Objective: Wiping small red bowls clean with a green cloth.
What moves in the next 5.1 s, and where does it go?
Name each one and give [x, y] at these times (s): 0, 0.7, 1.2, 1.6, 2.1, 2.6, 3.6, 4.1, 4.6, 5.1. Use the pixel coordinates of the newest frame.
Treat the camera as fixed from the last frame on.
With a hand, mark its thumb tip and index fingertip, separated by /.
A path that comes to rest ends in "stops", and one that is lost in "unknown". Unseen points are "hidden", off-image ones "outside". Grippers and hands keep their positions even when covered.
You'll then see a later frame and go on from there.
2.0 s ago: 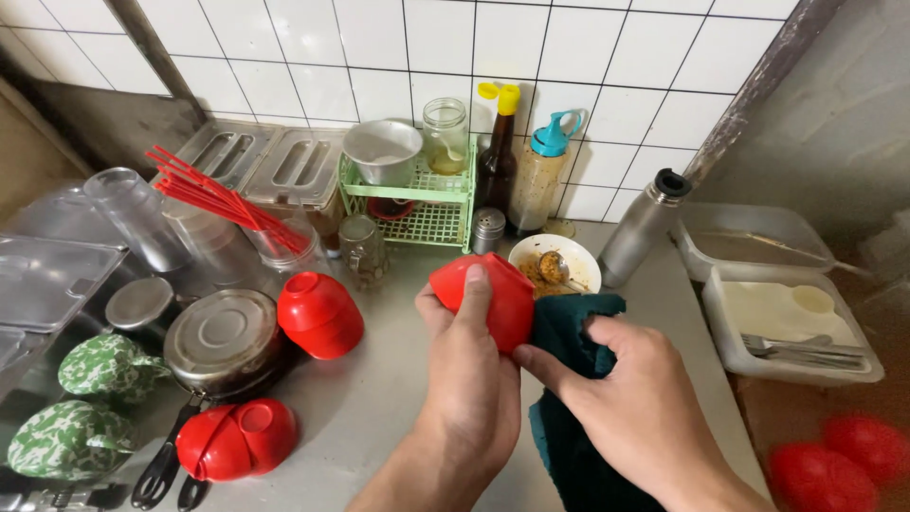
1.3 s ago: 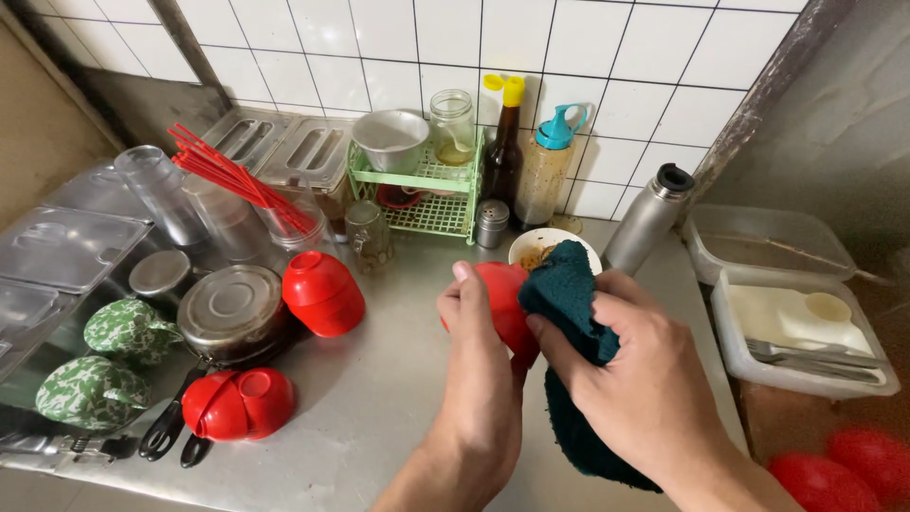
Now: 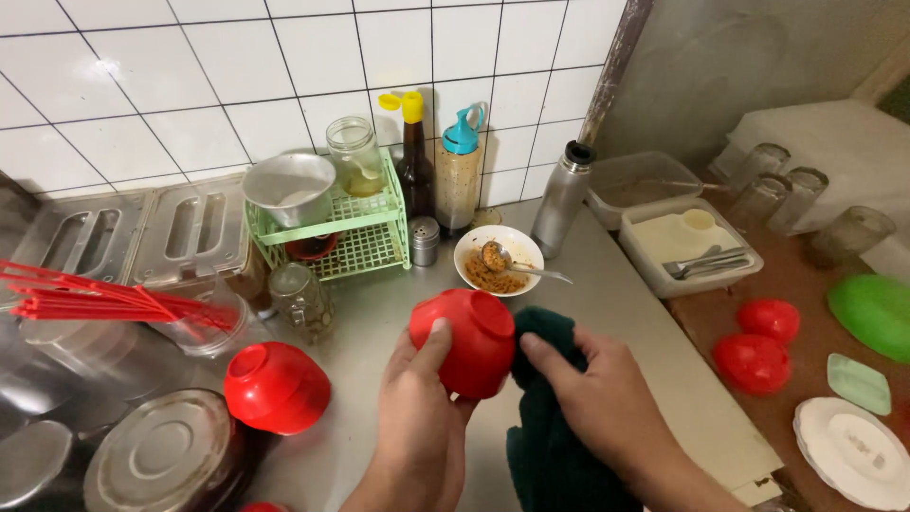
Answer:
small red bowl: [465, 341] [448, 374] [418, 327] [431, 332] [418, 346] [399, 346] [428, 316] [454, 373] [462, 367] [477, 365]
dark green cloth: [555, 427] [522, 411] [494, 434] [487, 430] [476, 422] [473, 405] [507, 399] [513, 431] [503, 425] [530, 443]
left hand: [431, 312]/[450, 300] [404, 308]/[460, 369] [361, 283]/[411, 289] [375, 334]/[413, 324] [386, 304]/[422, 322] [343, 306]/[414, 319] [387, 281]/[400, 306] [436, 319]/[498, 337] [439, 307]/[488, 330] [451, 328]/[486, 341]
right hand: [523, 339]/[521, 345] [469, 323]/[473, 328] [480, 350]/[464, 384] [472, 332]/[458, 357] [437, 361]/[436, 355] [436, 359]/[443, 333] [484, 360]/[485, 326] [461, 392]/[464, 379] [474, 349]/[479, 333] [481, 336]/[468, 341]

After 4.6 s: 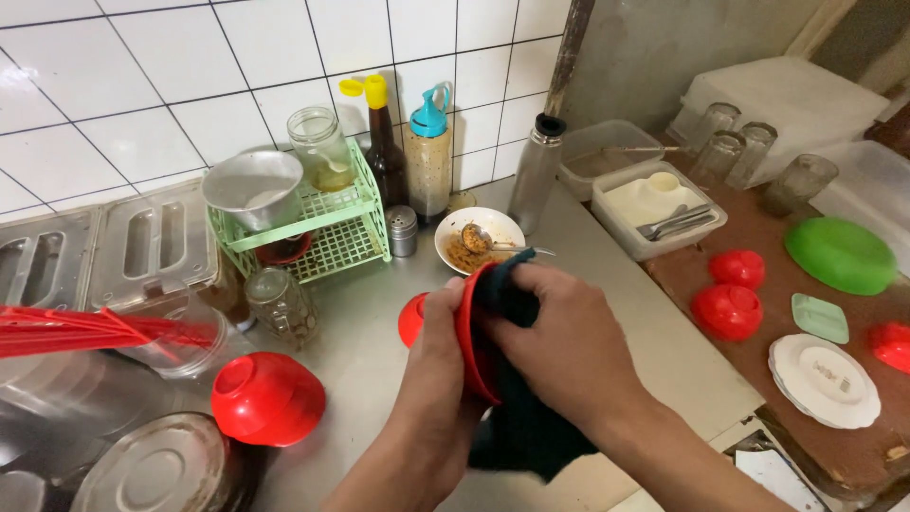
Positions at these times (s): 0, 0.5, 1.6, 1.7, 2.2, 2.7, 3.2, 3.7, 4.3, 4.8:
small red bowl: [475, 334] [488, 331] [579, 322] [570, 318] [579, 300] [593, 302] [579, 295] [563, 291] [532, 304] [532, 329]
dark green cloth: [523, 384] [549, 400] [678, 363] [671, 368] [682, 340] [685, 333] [680, 328] [663, 317] [616, 320] [615, 339]
left hand: [447, 277]/[496, 296] [459, 298]/[493, 308] [556, 284]/[522, 300] [538, 287]/[573, 304] [553, 276]/[556, 281] [566, 267]/[587, 278] [550, 268]/[575, 283] [507, 265]/[563, 261] [481, 276]/[548, 289] [474, 305]/[515, 314]
right hand: [487, 314]/[488, 299] [491, 302]/[475, 310] [603, 318]/[588, 320] [602, 329]/[591, 327] [607, 313]/[591, 301] [619, 309]/[599, 300] [613, 320]/[592, 306] [612, 327]/[596, 296] [578, 330]/[573, 311] [557, 343]/[548, 334]

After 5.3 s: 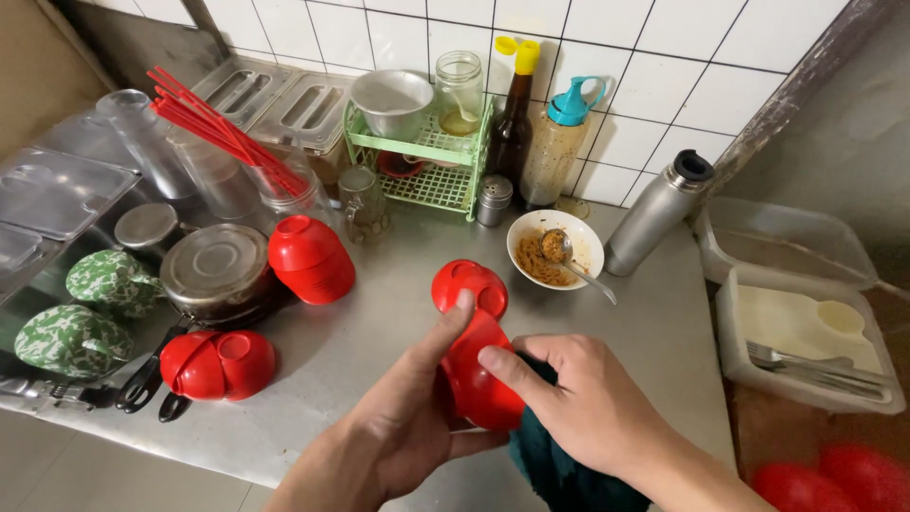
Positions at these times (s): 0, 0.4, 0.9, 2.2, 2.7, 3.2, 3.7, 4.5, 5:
small red bowl: [481, 373] [429, 366] [360, 378] [279, 382] [265, 368] [280, 368] [300, 370] [299, 369] [336, 385]
dark green cloth: [555, 455] [502, 480] [404, 474] [303, 486] [270, 495] [287, 487] [329, 488] [331, 503] [374, 498]
left hand: [454, 305]/[503, 344] [386, 306]/[459, 343] [333, 312]/[386, 325] [257, 318]/[342, 353] [242, 304]/[338, 359] [270, 320]/[349, 376] [259, 299]/[347, 353] [258, 306]/[350, 380] [301, 319]/[375, 368]
right hand: [487, 366]/[514, 390] [410, 401]/[427, 389] [349, 385]/[395, 398] [245, 428]/[310, 415] [207, 425]/[275, 400] [230, 414]/[280, 401] [273, 406]/[327, 401] [271, 426]/[335, 418] [328, 393]/[369, 409]

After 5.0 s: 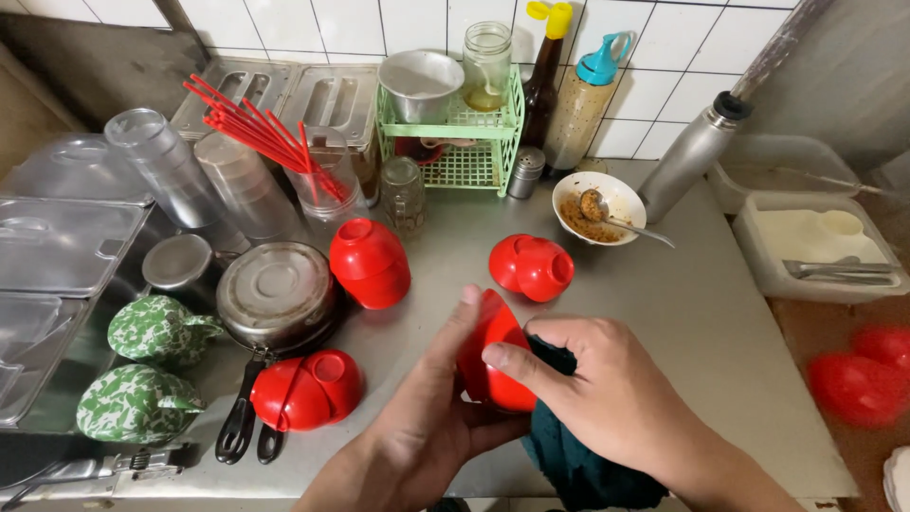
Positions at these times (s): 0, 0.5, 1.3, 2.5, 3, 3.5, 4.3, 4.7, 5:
small red bowl: [498, 353] [528, 332] [619, 307] [613, 362] [619, 348] [621, 307] [615, 289] [590, 286] [570, 319]
dark green cloth: [576, 444] [619, 427] [712, 385] [701, 392] [698, 387] [701, 363] [729, 357] [693, 366] [649, 375]
left hand: [458, 294]/[520, 331] [500, 286]/[552, 320] [621, 264]/[594, 275] [589, 325]/[592, 344] [608, 313]/[597, 321] [609, 281]/[583, 288] [572, 254]/[609, 286] [563, 250]/[591, 268] [560, 258]/[563, 262]
right hand: [498, 360]/[529, 369] [532, 343]/[539, 340] [632, 305]/[653, 324] [625, 351]/[616, 352] [629, 328]/[630, 343] [639, 315]/[625, 314] [652, 338]/[637, 314] [619, 344]/[606, 319] [580, 282]/[578, 308]

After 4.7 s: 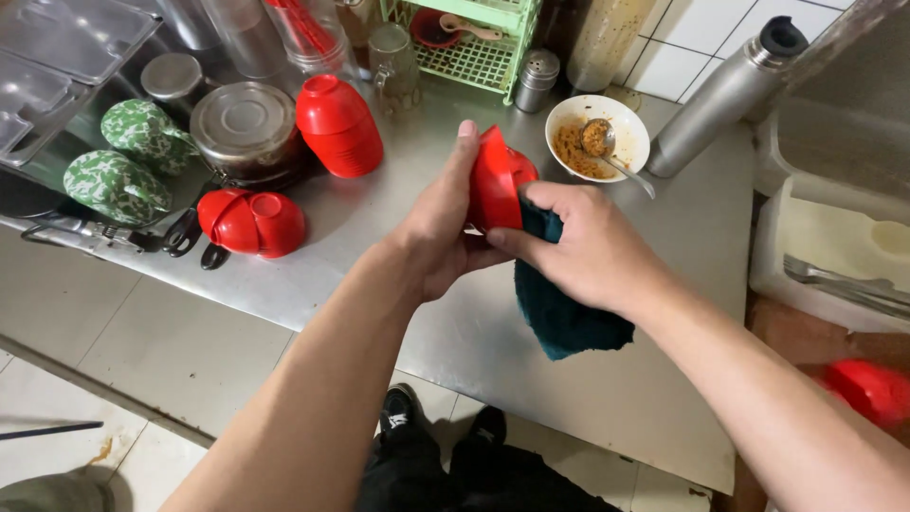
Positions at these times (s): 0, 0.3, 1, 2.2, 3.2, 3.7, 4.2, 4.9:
small red bowl: [493, 183] [458, 210] [365, 174] [389, 206] [392, 204] [397, 193] [395, 204] [403, 187]
dark green cloth: [563, 296] [506, 286] [412, 261] [388, 293] [392, 301] [401, 283] [391, 278] [387, 268]
left hand: [467, 128]/[524, 175] [461, 137]/[491, 157] [335, 85]/[405, 145] [378, 171]/[414, 210] [396, 160]/[426, 213] [394, 142]/[433, 183] [396, 147]/[426, 162] [411, 126]/[426, 147]
right hand: [489, 247]/[498, 224] [463, 164]/[468, 200] [363, 171]/[397, 191] [375, 191]/[380, 198] [364, 220]/[385, 217] [372, 201]/[393, 206] [407, 165]/[396, 181] [417, 148]/[393, 161]

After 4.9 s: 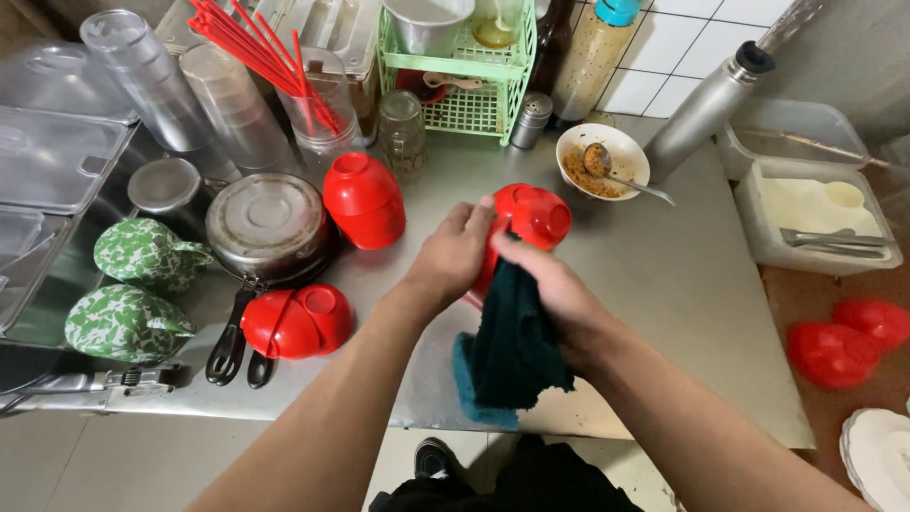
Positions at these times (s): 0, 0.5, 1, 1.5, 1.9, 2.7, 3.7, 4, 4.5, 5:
small red bowl: [491, 259] [452, 265] [473, 291] [485, 294] [554, 291] [843, 274] [893, 340] [841, 346] [904, 359] [904, 359]
dark green cloth: [512, 341] [496, 364] [515, 385] [532, 378] [536, 384] [704, 362] [670, 360] [668, 354] [661, 349] [658, 371]
left hand: [487, 202]/[484, 214] [429, 243]/[492, 272] [439, 251]/[485, 276] [446, 246]/[506, 275] [491, 243]/[525, 267] [672, 257]/[623, 276] [669, 281]/[661, 311] [665, 277]/[657, 303] [645, 264]/[648, 293] [613, 290]/[601, 308]
right hand: [516, 224]/[482, 238] [455, 264]/[453, 269] [465, 320]/[471, 303] [478, 323]/[481, 315] [564, 260]/[530, 268] [742, 259]/[681, 278] [828, 350]/[873, 327] [792, 360]/[827, 329] [766, 315]/[784, 291] [685, 309]/[644, 332]

